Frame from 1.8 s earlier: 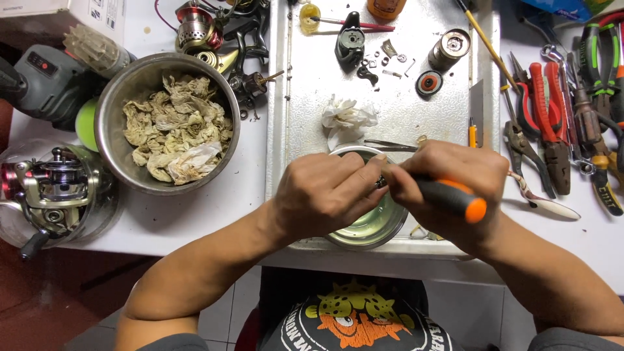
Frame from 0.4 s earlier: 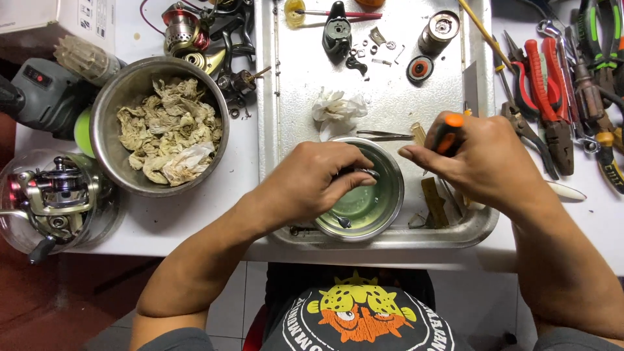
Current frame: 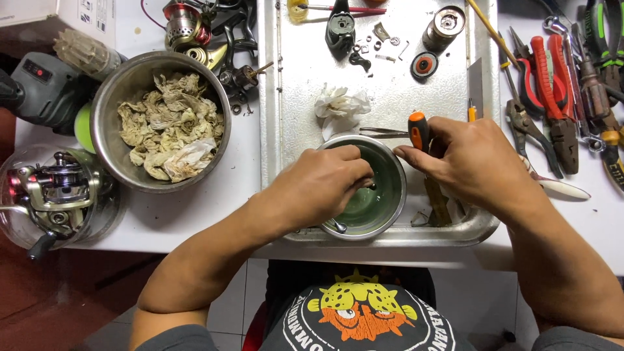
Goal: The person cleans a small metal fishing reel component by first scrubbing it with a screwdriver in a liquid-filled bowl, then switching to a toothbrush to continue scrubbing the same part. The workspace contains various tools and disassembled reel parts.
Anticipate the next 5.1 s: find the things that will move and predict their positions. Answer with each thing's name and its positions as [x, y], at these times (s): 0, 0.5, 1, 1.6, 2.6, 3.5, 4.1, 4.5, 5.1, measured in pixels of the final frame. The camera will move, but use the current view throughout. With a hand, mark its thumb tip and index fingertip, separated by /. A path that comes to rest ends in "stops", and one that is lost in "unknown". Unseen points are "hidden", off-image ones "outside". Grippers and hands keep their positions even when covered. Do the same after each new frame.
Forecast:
black and orange screwdriver: [420, 137] [421, 134] [420, 136] [420, 135] [414, 137] [409, 141] [398, 153] stops
curved metal reel bail wire: [333, 220] [338, 216] [334, 203] [355, 178] [359, 197] [325, 150] [318, 164] [325, 177] [321, 172]
white and pink toothbrush: [548, 182] [548, 182] [548, 182] [548, 182] [548, 182] [548, 182] [548, 182] [539, 176] [491, 189]
left hand: [367, 185]/[366, 181] [352, 168]/[358, 166] [323, 199]/[351, 192] [349, 181]/[353, 174] [351, 199]/[360, 193] [342, 139]/[352, 121] [334, 122]/[336, 120] [344, 138]/[341, 139] [336, 130]/[340, 131]
right hand: [400, 154]/[418, 149] [404, 150]/[425, 141] [404, 151]/[434, 151] [404, 151]/[435, 149] [400, 155]/[429, 151] [398, 159]/[420, 141] [408, 166]/[424, 145] [513, 189]/[524, 158] [500, 190]/[499, 174]

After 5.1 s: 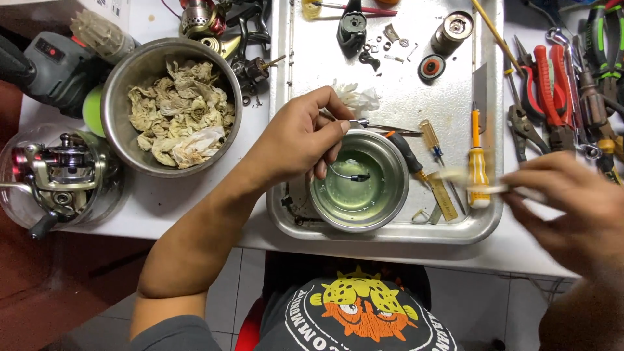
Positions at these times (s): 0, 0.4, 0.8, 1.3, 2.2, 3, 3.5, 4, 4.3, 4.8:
curved metal reel bail wire: [329, 166] [330, 168] [329, 168] [330, 169] [344, 170] [365, 152] [366, 155] [362, 157] [347, 153] [344, 165]
white and pink toothbrush: [495, 188] [398, 179] [405, 182] [411, 172] [403, 174] [410, 170] [406, 162] [417, 158] [434, 157] [437, 135]
left hand: [346, 125]/[350, 126] [346, 123]/[345, 127] [345, 123]/[345, 126] [345, 125]/[344, 130] [366, 150]/[370, 138] [359, 160]/[342, 160] [354, 165]/[345, 164] [358, 165]/[342, 163] [352, 157]/[338, 161] [358, 155]/[354, 162]
right hand: [501, 192]/[501, 177] [431, 179]/[409, 166] [429, 189]/[414, 174] [428, 171]/[421, 161] [423, 188]/[408, 167] [425, 185]/[416, 173] [417, 177]/[410, 164] [430, 170]/[420, 160] [450, 178]/[442, 158] [410, 179]/[400, 151]

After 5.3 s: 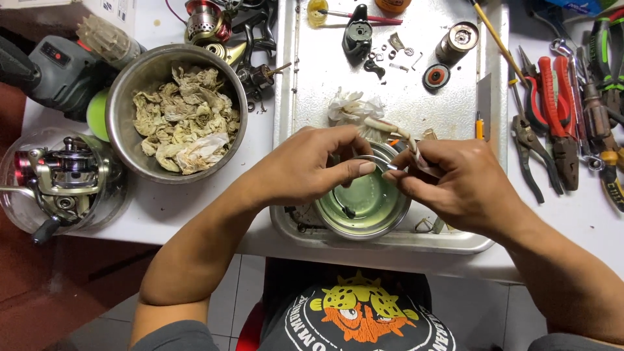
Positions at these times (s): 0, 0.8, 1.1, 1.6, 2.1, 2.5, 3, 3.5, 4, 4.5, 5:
curved metal reel bail wire: [357, 164] [371, 169] [370, 174] [368, 165] [365, 162] [362, 155] [369, 161] stops
white and pink toothbrush: [413, 146] [422, 143] [450, 140] [459, 166] [402, 177] [399, 184] [394, 186] [393, 185] stops
left hand: [372, 168]/[366, 167] [374, 193]/[381, 166] [372, 192]/[375, 163] [370, 184]/[370, 159] [376, 181]/[360, 159] [379, 171]/[362, 154] [384, 177]/[365, 162] stops
right hand: [392, 182]/[396, 175] [402, 169]/[393, 163] [427, 158]/[420, 149] [475, 190]/[481, 167] [432, 203]/[419, 194] [423, 213]/[416, 208] [420, 219]/[401, 187] [422, 212]/[399, 183] [418, 217]/[403, 188] [415, 211]/[400, 185] [412, 206]/[405, 190]

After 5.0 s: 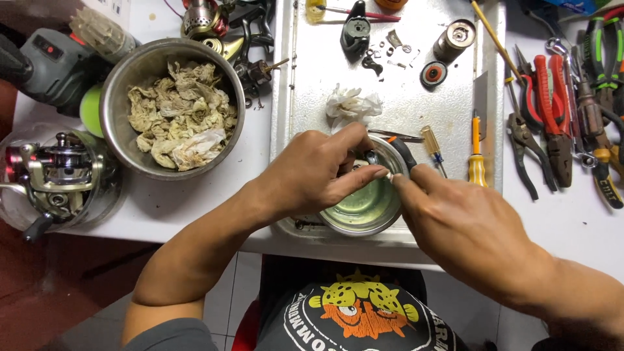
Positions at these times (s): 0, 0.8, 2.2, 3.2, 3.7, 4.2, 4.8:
curved metal reel bail wire: [370, 157] [340, 155] [369, 198] [345, 165] [345, 170] [348, 172] [345, 163]
white and pink toothbrush: [390, 176] [423, 174] [397, 180] [407, 175] [402, 182] [383, 176] [401, 185]
left hand: [380, 173]/[364, 157] [356, 133]/[349, 123] [375, 228]/[375, 202] [367, 141]/[357, 135] [370, 139]/[354, 137] [373, 145]/[358, 142] [366, 140]/[349, 135]
right hand: [410, 202]/[403, 186] [448, 208]/[432, 173] [445, 175]/[454, 187] [432, 190]/[450, 188] [434, 198]/[439, 199] [402, 188]/[408, 189] [427, 204]/[419, 190]

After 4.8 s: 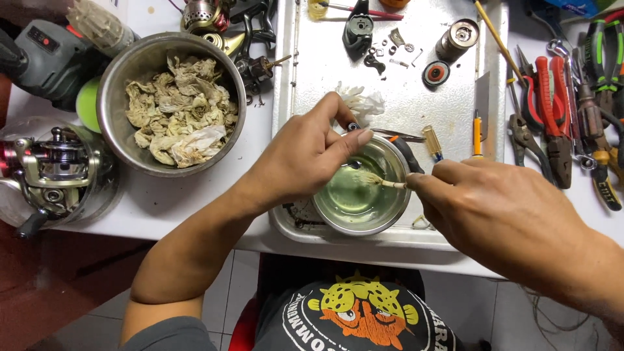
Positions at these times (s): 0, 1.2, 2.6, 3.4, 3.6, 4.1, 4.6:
curved metal reel bail wire: [348, 163] [352, 149] [367, 187] [376, 185] [374, 188] [375, 181] [362, 166]
white and pink toothbrush: [403, 185] [395, 174] [423, 185] [402, 176] [421, 182] [415, 177] [403, 166]
left hand: [370, 139]/[352, 135] [377, 143]/[360, 138] [379, 199]/[382, 175] [379, 232]/[373, 219] [377, 225]/[368, 212] [380, 233]/[372, 218] [368, 181]/[366, 162]
right hand: [429, 205]/[421, 190] [419, 209]/[412, 202] [446, 187]/[459, 186] [424, 166]/[460, 177] [452, 164]/[477, 181] [435, 168]/[468, 170] [416, 170]/[431, 172]

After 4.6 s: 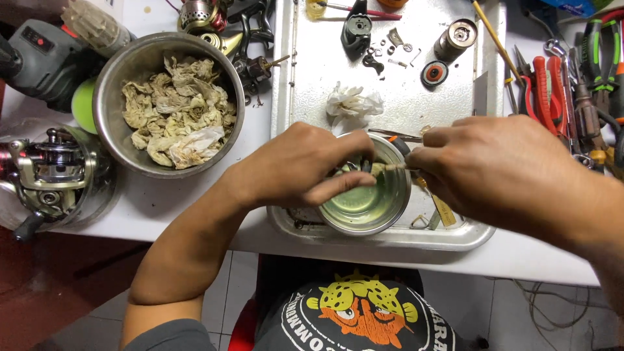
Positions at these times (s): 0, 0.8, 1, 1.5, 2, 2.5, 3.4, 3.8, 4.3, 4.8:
curved metal reel bail wire: [362, 166] [365, 149] [364, 149] [366, 152] [377, 189] [377, 189] [343, 164] [345, 178] [362, 146] [360, 154]
white and pink toothbrush: [403, 166] [393, 174] [395, 171] [406, 188] [398, 180] [400, 178] [429, 176] [397, 172] [426, 163] [440, 181]
left hand: [368, 181]/[366, 162] [374, 163]/[366, 145] [375, 163]/[365, 147] [375, 167]/[368, 148] [377, 205]/[379, 183] [379, 207]/[382, 181] [357, 109]/[356, 118] [367, 126]/[365, 132] [369, 161]/[367, 145] [364, 154]/[368, 134]
right hand: [416, 170]/[431, 171] [427, 206]/[404, 177] [428, 205]/[403, 172] [430, 206]/[428, 192] [418, 173]/[451, 189] [421, 170]/[456, 185] [445, 189]/[449, 181] [416, 182]/[432, 186] [448, 186]/[450, 170] [451, 197]/[455, 190]

